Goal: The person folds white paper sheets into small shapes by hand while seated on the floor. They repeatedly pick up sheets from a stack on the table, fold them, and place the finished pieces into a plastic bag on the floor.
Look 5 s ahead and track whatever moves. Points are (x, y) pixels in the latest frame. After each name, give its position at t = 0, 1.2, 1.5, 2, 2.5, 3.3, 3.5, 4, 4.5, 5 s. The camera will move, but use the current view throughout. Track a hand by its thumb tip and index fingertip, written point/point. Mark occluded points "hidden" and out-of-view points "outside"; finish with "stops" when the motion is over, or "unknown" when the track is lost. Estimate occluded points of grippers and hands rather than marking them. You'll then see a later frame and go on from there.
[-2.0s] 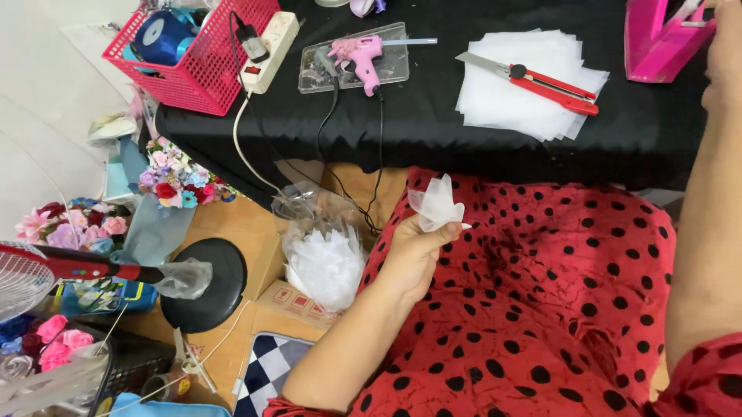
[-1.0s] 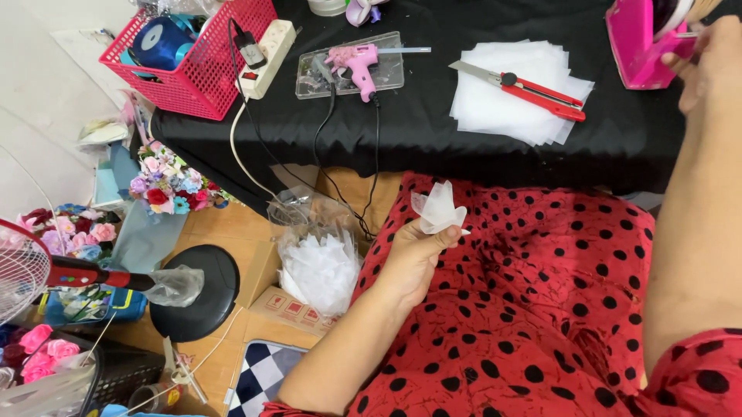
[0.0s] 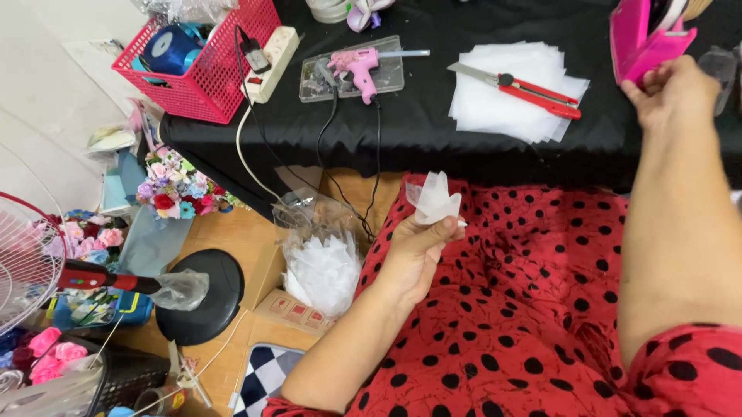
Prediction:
folded white paper flower: (434, 199) (482, 225) (496, 234) (460, 209) (467, 216) (466, 215) (461, 211) (471, 218) (491, 250) (466, 216)
left hand: (452, 222)/(451, 213) (494, 256)/(494, 239) (498, 263)/(495, 256) (475, 240)/(475, 222) (486, 244)/(483, 233) (481, 240)/(478, 227) (477, 234)/(478, 225) (482, 242)/(477, 222) (501, 258)/(494, 238) (483, 238)/(477, 218)
right hand: (664, 68)/(669, 69) (502, 267)/(492, 264) (505, 272)/(481, 250) (520, 259)/(498, 185) (509, 235)/(510, 237) (510, 237)/(496, 233) (517, 226)/(516, 233) (498, 237)/(503, 230) (502, 246)/(494, 261) (506, 239)/(505, 230)

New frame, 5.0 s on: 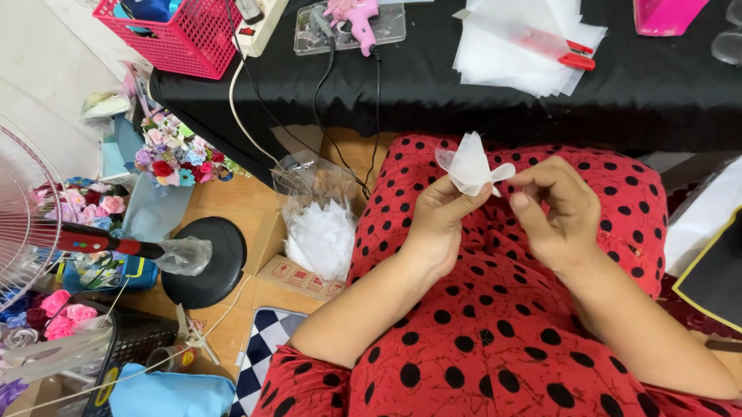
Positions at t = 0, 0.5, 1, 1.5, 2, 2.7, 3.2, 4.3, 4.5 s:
folded white paper flower: (472, 166) (478, 167) (479, 165) (472, 169) (479, 179) (397, 177) (336, 160) hidden hidden
left hand: (489, 188)/(483, 168) (490, 190)/(486, 177) (490, 187)/(486, 174) (486, 190)/(480, 170) (486, 193)/(479, 173) (387, 190)/(391, 183) (334, 197)/(311, 163) (366, 187)/(356, 161) (383, 188)/(374, 160)
right hand: (513, 189)/(512, 179) (522, 181)/(504, 190) (500, 189)/(509, 186) (497, 202)/(517, 161) (493, 195)/(494, 201) (419, 180)/(408, 160) (348, 174)/(343, 151) (468, 77)/(494, 34) (535, 40)/outside

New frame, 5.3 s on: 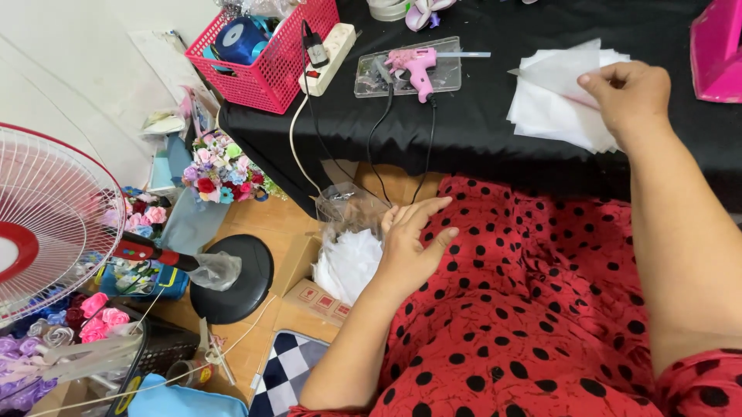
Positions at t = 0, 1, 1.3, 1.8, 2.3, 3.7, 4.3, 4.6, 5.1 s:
translucent white paper sheet: (568, 76) (515, 217) (530, 220) (530, 213) (533, 201) (530, 229) (531, 221) (538, 221) (549, 215)
left hand: (454, 229)/(451, 203) (429, 209)/(526, 201) (538, 259)/(531, 191) (516, 219)/(519, 207) (520, 214)/(518, 199) (549, 228)/(546, 205) (544, 229)/(536, 203) (549, 235)/(540, 230) (555, 236)/(542, 236)
right hand: (582, 77)/(589, 80) (525, 223)/(547, 180) (544, 220)/(558, 201) (571, 216)/(583, 187) (525, 221)/(533, 204) (544, 240)/(549, 227) (550, 230)/(562, 209) (553, 224)/(560, 216) (552, 229)/(564, 219)

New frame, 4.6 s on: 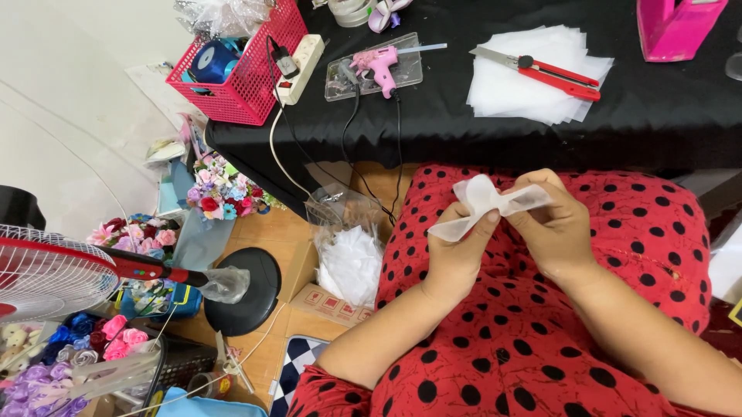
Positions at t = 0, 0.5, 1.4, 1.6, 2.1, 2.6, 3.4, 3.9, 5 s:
translucent white paper sheet: (483, 202) (492, 195) (490, 191) (494, 196) (490, 200) (491, 199) (499, 204) (506, 217) (497, 201)
left hand: (497, 213)/(489, 210) (498, 214)/(487, 215) (501, 212)/(492, 206) (499, 219)/(483, 205) (502, 219)/(490, 221) (505, 225)/(486, 226) (498, 232)/(489, 209) (502, 231)/(494, 216) (501, 227)/(495, 224)
right hand: (500, 203)/(505, 194) (503, 208)/(512, 197) (496, 215)/(511, 188) (502, 217)/(519, 188) (492, 229)/(503, 209) (500, 225)/(499, 209) (499, 225)/(503, 222) (502, 227)/(504, 226) (501, 223)/(506, 220)

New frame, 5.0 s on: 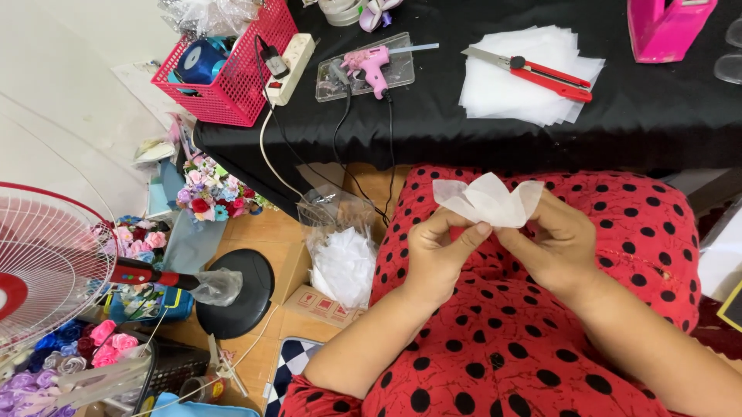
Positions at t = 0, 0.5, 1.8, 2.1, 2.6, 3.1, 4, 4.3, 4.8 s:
translucent white paper sheet: (489, 202) (493, 217) (477, 201) (454, 190) (459, 195) (456, 188) (485, 196) (490, 206) (479, 186)
left hand: (493, 228)/(487, 225) (491, 228)/(482, 233) (473, 217)/(462, 222) (478, 210)/(473, 197) (485, 213)/(477, 194) (480, 204)/(475, 184) (506, 212)/(489, 196) (506, 223)/(488, 195) (497, 206)/(482, 188)
right hand: (493, 224)/(498, 220) (499, 221)/(505, 222) (494, 223)/(484, 222) (485, 215)/(486, 207) (490, 213)/(489, 217) (484, 221)/(494, 195) (505, 208)/(506, 213) (505, 221)/(503, 210) (493, 213)/(501, 197)

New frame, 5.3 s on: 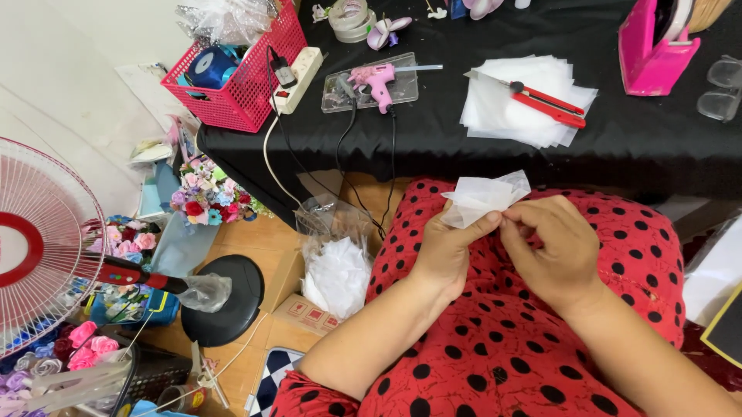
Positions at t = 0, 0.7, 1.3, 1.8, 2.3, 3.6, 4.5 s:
translucent white paper sheet: (482, 198) (481, 195) (464, 198) (465, 201) (467, 199) (465, 192) (499, 206)
left hand: (506, 212)/(492, 194) (488, 213)/(486, 193) (475, 215)/(470, 194) (473, 217)/(473, 199) (476, 215)/(476, 198) (475, 209)/(475, 191) (496, 230)/(497, 227)
right hand: (505, 213)/(504, 216) (534, 184)/(525, 179) (685, 20)/(687, 43) (692, 25)/(688, 28) (694, 49)/(699, 43) (562, 177)/(563, 193) (512, 228)/(518, 233)

